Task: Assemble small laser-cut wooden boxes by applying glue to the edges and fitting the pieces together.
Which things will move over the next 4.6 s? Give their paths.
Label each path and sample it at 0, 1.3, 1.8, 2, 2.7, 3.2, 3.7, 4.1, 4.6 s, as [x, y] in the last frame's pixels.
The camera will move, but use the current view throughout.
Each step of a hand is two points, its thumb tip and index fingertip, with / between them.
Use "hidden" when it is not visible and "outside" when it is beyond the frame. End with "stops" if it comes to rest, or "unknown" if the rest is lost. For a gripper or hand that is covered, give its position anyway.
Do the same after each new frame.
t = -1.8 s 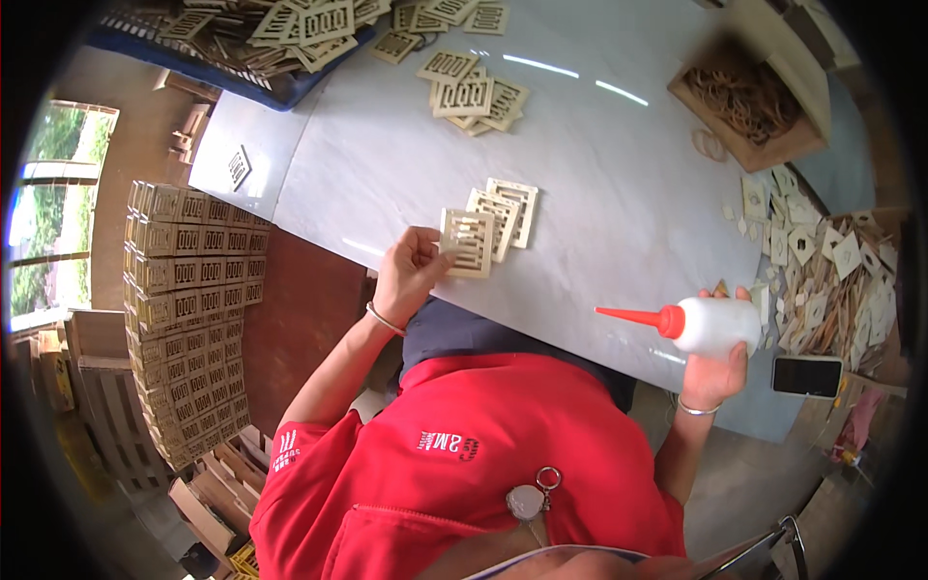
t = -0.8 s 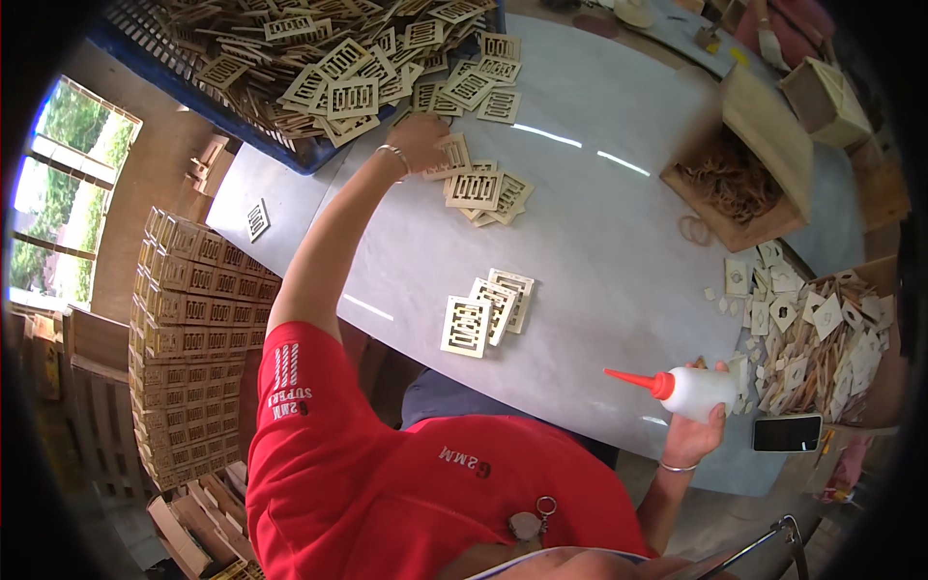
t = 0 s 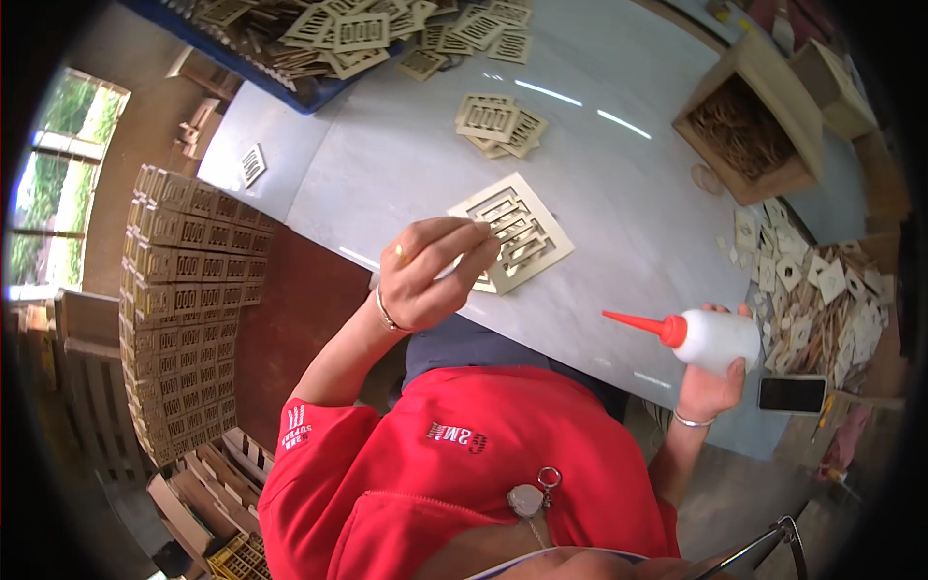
white glue bottle with red nozzle: [710, 338] [726, 330] [732, 332] [730, 330] [720, 356] [743, 393] [733, 387] [730, 379] [743, 379]
slotted wooden panel: [512, 232] [584, 305] [594, 304] [595, 305] [590, 291] [591, 288] [602, 296] [609, 294] [587, 293]
left hand: [480, 246]/[493, 245] [559, 291]/[555, 292] [557, 280]/[562, 290] [556, 278]/[564, 290] [552, 264]/[559, 277] [551, 264]/[555, 269] [572, 275]/[572, 279] [578, 276]/[575, 279] [561, 286]/[558, 265]
right hand: [742, 362]/[740, 302] [744, 355]/[772, 297] [757, 351]/[765, 302] [756, 346]/[758, 300] [748, 376]/[755, 315] [764, 421]/[759, 387] [749, 407]/[746, 394] [745, 393]/[748, 385] [750, 278]/[763, 273]

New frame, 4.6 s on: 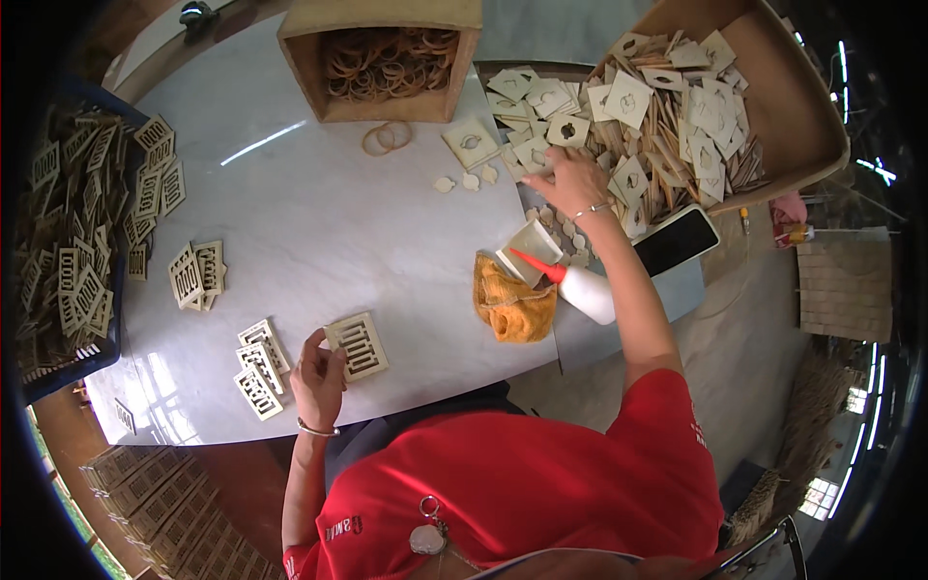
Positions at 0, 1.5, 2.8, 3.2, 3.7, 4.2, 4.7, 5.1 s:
slotted wooden panel: [258, 393] [258, 393] [267, 385] [270, 399] [324, 362] [333, 365] stops
wooden square with lantern-shaped cutout: hidden [383, 313] [364, 320] [357, 319] [352, 321] [353, 325] [358, 325] [362, 323]
left hand: [339, 351]/[328, 333] [373, 379]/[360, 360] [279, 389]/[246, 384] [254, 394]/[253, 402] [317, 356]/[307, 369] [332, 358]/[323, 349] [341, 365]/[315, 333] [279, 386]/[252, 335]
right hand: [534, 174]/[548, 155] [407, 306]/[411, 300] [384, 312]/[386, 310] [375, 315]/[382, 310] [374, 317]/[381, 313] [373, 320]/[377, 315] [382, 326]/[376, 314] [444, 315]/[439, 293]

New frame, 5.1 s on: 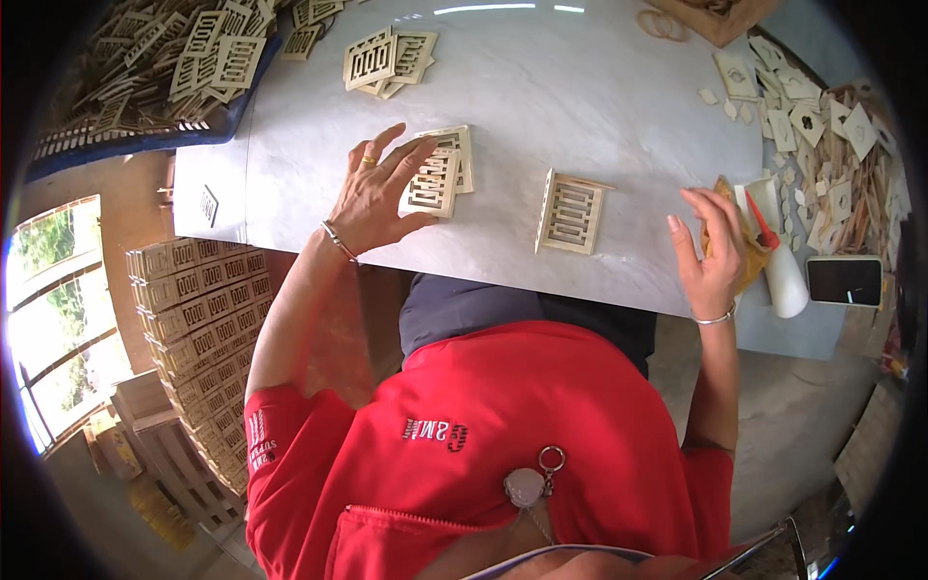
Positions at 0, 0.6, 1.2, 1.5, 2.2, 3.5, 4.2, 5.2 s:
slotted wooden panel: [545, 210] [549, 211] [552, 212] [553, 218] [555, 216] hidden [558, 206] [560, 200]
slotted wooden panel: [429, 181] [620, 234] [643, 220] [627, 217] [613, 217] [591, 230] hidden hidden
slotted wooden panel: [452, 152] [452, 152] [452, 152] [452, 152] [452, 152] [633, 205] [597, 212] [588, 217]
left hand: [430, 214]/[433, 141] [594, 283]/[603, 176] [582, 176]/[573, 164] [578, 175]/[570, 166] [578, 176]/[577, 166] [617, 294]/[595, 152] [535, 222]/[529, 188] [557, 232]/[552, 208]
right hand: [676, 216]/[686, 191] [624, 272]/[618, 258] [640, 248]/[641, 263] [622, 247]/[634, 265] [604, 252]/[622, 266] [613, 295]/[646, 162] [628, 262]/[612, 181] [616, 263]/[600, 188]

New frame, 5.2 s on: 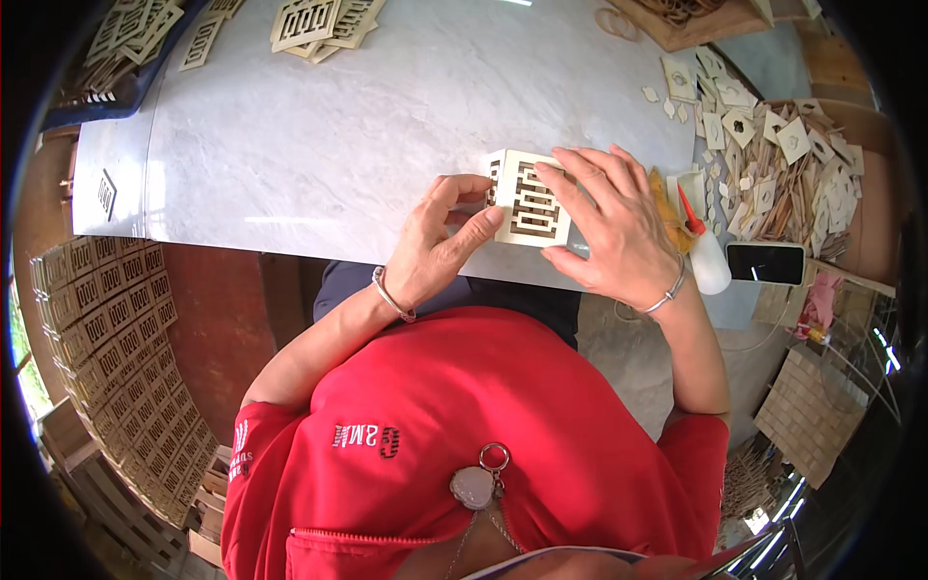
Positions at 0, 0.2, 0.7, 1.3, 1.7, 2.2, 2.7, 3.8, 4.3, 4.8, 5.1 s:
slotted wooden panel: [494, 181] [496, 177] [505, 191] [502, 265] [518, 213] [532, 164] [519, 178] [516, 159] [514, 168] stops
slotted wooden panel: hidden hidden hidden hidden [573, 223] [576, 184] [567, 198] [570, 183] stops
slotted wooden panel: [534, 200] [533, 199] [534, 207] [523, 274] [543, 179] [553, 154] [549, 161] [542, 145] stops
slotted wooden panel: hidden hidden hidden hidden [524, 241] [535, 213] [527, 224] [530, 202] stops
wooden square with lantern-shaped cutout: hidden hidden hidden hidden [531, 203] [536, 175] [528, 186] [527, 172] stops
tan rubber band: [610, 20] [610, 20] [610, 20] [610, 20] [610, 20] [610, 20] [610, 20] [610, 20] [611, 22] [585, 97] [573, 130]
left hand: [500, 215]/[489, 190] [497, 213]/[486, 189] [494, 220]/[482, 194] [480, 275]/[472, 251] [502, 154]/[492, 164] [520, 147]/[506, 159] [469, 234]/[486, 142] [461, 218]/[485, 141] [439, 205]/[443, 109] [561, 126]/[558, 105] [496, 144]/[451, 158]
right hand: [558, 246]/[550, 171] [553, 246]/[552, 162] [557, 232]/[552, 196] [548, 287]/[542, 254] [574, 173]/[553, 192] [576, 159]/[554, 173] [545, 265]/[575, 173] [534, 233]/[556, 158] [608, 44]/[607, 31] [600, 107]/[605, 102] [606, 193]/[641, 204]

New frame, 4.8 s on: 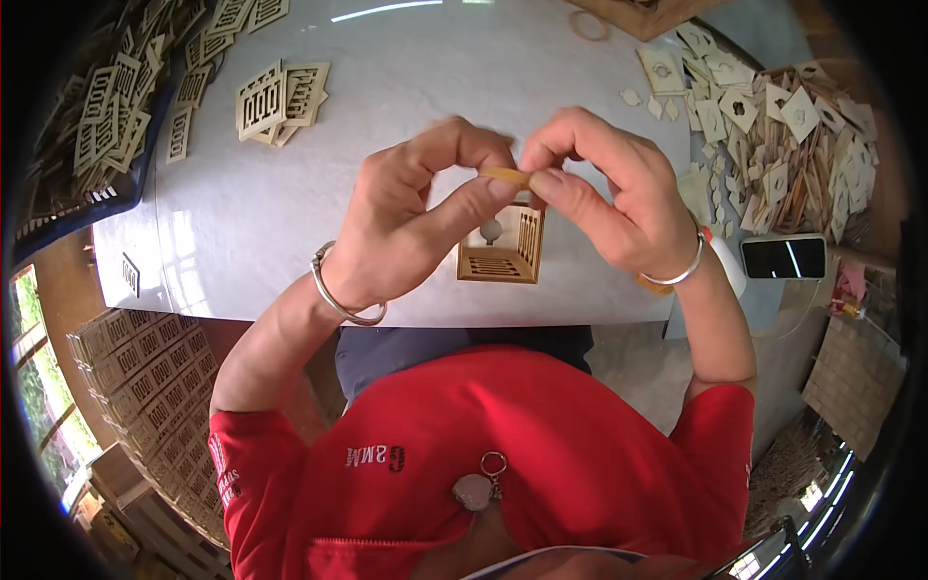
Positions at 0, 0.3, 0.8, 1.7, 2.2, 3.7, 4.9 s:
tan rubber band: [508, 177] [505, 222] [448, 278] hidden hidden hidden hidden
tan rubber band: [589, 25] [589, 25] [589, 25] [589, 25] [504, 168] [497, 278] hidden
left hand: [500, 201]/[495, 176] [433, 240]/[392, 265] [415, 244]/[410, 239] [435, 248]/[441, 239] [490, 208]/[483, 142] [457, 269]/[452, 269] [438, 183]/[441, 182]
right hand: [536, 173]/[543, 164] [571, 252]/[611, 258] [555, 270]/[569, 259] [593, 73]/[591, 64] [531, 163]/[536, 156] [536, 269]/[553, 269] [540, 186]/[534, 187]

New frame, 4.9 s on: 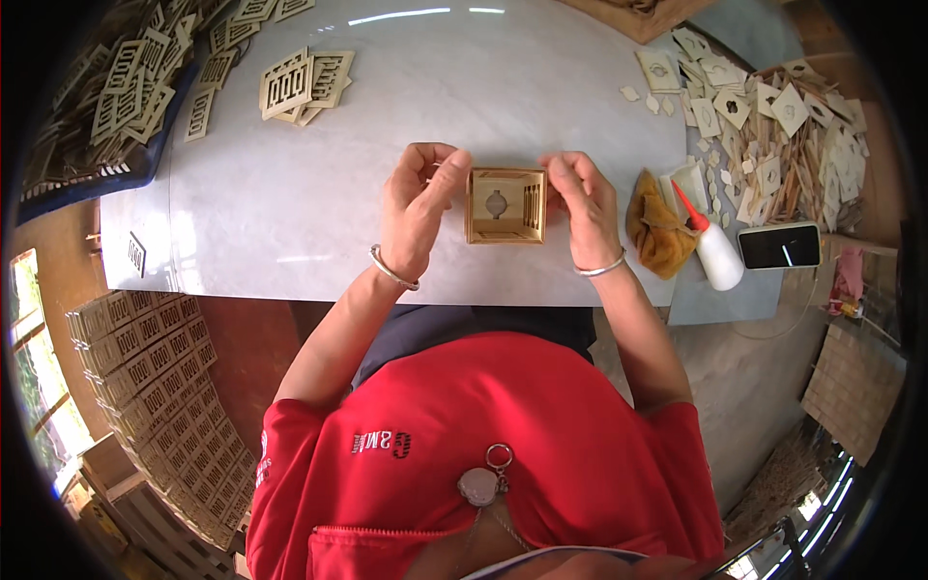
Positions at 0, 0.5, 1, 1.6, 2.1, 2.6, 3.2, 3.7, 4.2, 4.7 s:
slotted wooden panel: [471, 204] [471, 223] [465, 220] [466, 220] [460, 212] [459, 213] [459, 213] [460, 204] [438, 191] hidden
slotted wooden panel: [534, 204] [533, 215] [533, 216] [533, 215] [528, 208] [527, 210] [528, 209] [527, 204] [504, 189] hidden
slotted wooden panel: [506, 173] [504, 179] [502, 181] [502, 181] [498, 173] [497, 174] [497, 174] [496, 169] [471, 164] hidden
slotted wooden panel: [503, 233] [501, 237] [502, 244] [502, 243] [495, 236] [494, 239] [495, 237] [495, 234] [479, 228] hidden
wooden square with lantern-shaped cutout: [496, 203] [495, 202] [495, 206] [495, 205] [491, 198] [490, 199] [490, 199] [490, 200] [466, 203] [206, 338]
left hand: [455, 159]/[456, 160] [473, 177]/[466, 167] [461, 249]/[461, 172] [461, 247]/[462, 174] [457, 237]/[459, 165] [455, 239]/[458, 167] [457, 240]/[458, 165] [453, 247]/[445, 155] [461, 230]/[457, 219] [223, 350]/[215, 352]
right hand: [549, 165]/[542, 169] [535, 176]/[536, 177] [531, 248]/[535, 173] [527, 242]/[531, 171] [523, 239]/[527, 167] [520, 240]/[527, 169] [521, 240]/[527, 167] [538, 237]/[545, 167] [559, 242]/[572, 194] [594, 213]/[592, 176]

